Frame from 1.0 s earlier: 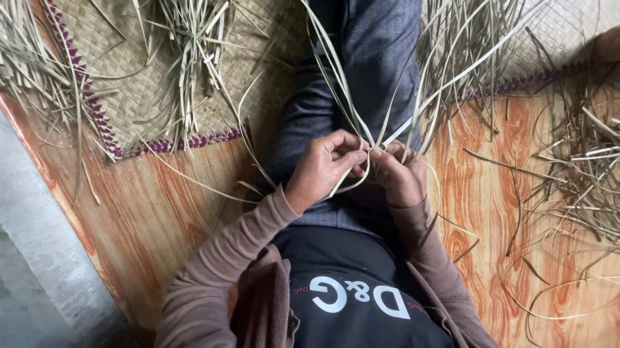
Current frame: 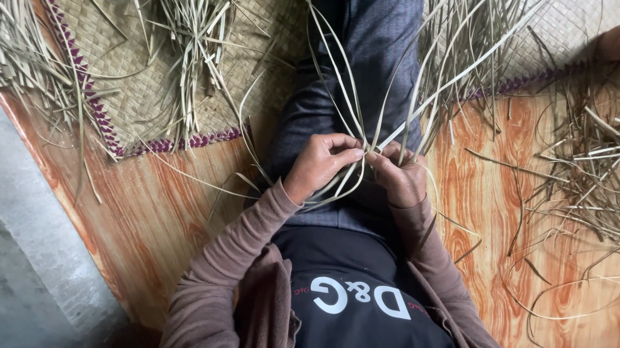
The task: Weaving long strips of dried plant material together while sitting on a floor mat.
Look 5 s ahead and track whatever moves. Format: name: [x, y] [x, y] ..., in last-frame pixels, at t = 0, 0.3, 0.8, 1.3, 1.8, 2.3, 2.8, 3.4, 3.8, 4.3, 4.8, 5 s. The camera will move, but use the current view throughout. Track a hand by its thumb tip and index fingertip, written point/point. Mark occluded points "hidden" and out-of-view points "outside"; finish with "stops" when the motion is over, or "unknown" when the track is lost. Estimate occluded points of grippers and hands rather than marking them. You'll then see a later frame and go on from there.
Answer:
left hand: [361, 155]/[364, 147] [361, 153]/[362, 145] [359, 153]/[359, 148] [361, 157]/[363, 148] [359, 160]/[364, 153] [358, 162]/[364, 147] [354, 160]/[371, 160] [365, 207]/[372, 212] [177, 282]/[183, 274] [148, 145]/[81, 131] [364, 130]/[354, 130] [367, 130]/[357, 127]
right hand: [368, 157]/[377, 162] [370, 157]/[378, 161] [365, 162]/[374, 164] [371, 157]/[377, 160] [370, 158]/[376, 161] [371, 155]/[377, 159] [379, 150]/[381, 154] [369, 147]/[375, 153] [381, 145]/[382, 148] [371, 156]/[372, 161] [366, 159]/[371, 166] [365, 160]/[372, 168]

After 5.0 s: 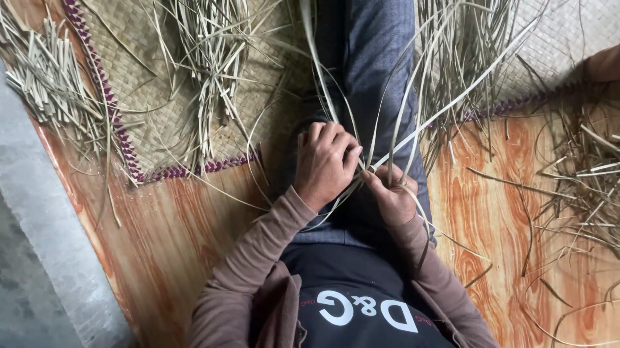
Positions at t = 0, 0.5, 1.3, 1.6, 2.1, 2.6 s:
bunch of interwoven dried plant strips: [366, 171] [368, 171] [372, 182] [377, 181] [382, 178] [380, 135]
left hand: [363, 149]/[353, 146] [364, 162]/[353, 162] [344, 63]/[340, 59] [332, 13]/[325, 13] outside [344, 92]/[340, 95]
right hand: [362, 176]/[369, 184] [362, 178]/[368, 180] [376, 188]/[375, 199] [380, 188]/[381, 195] [386, 182]/[385, 196] [384, 139]/[387, 143]

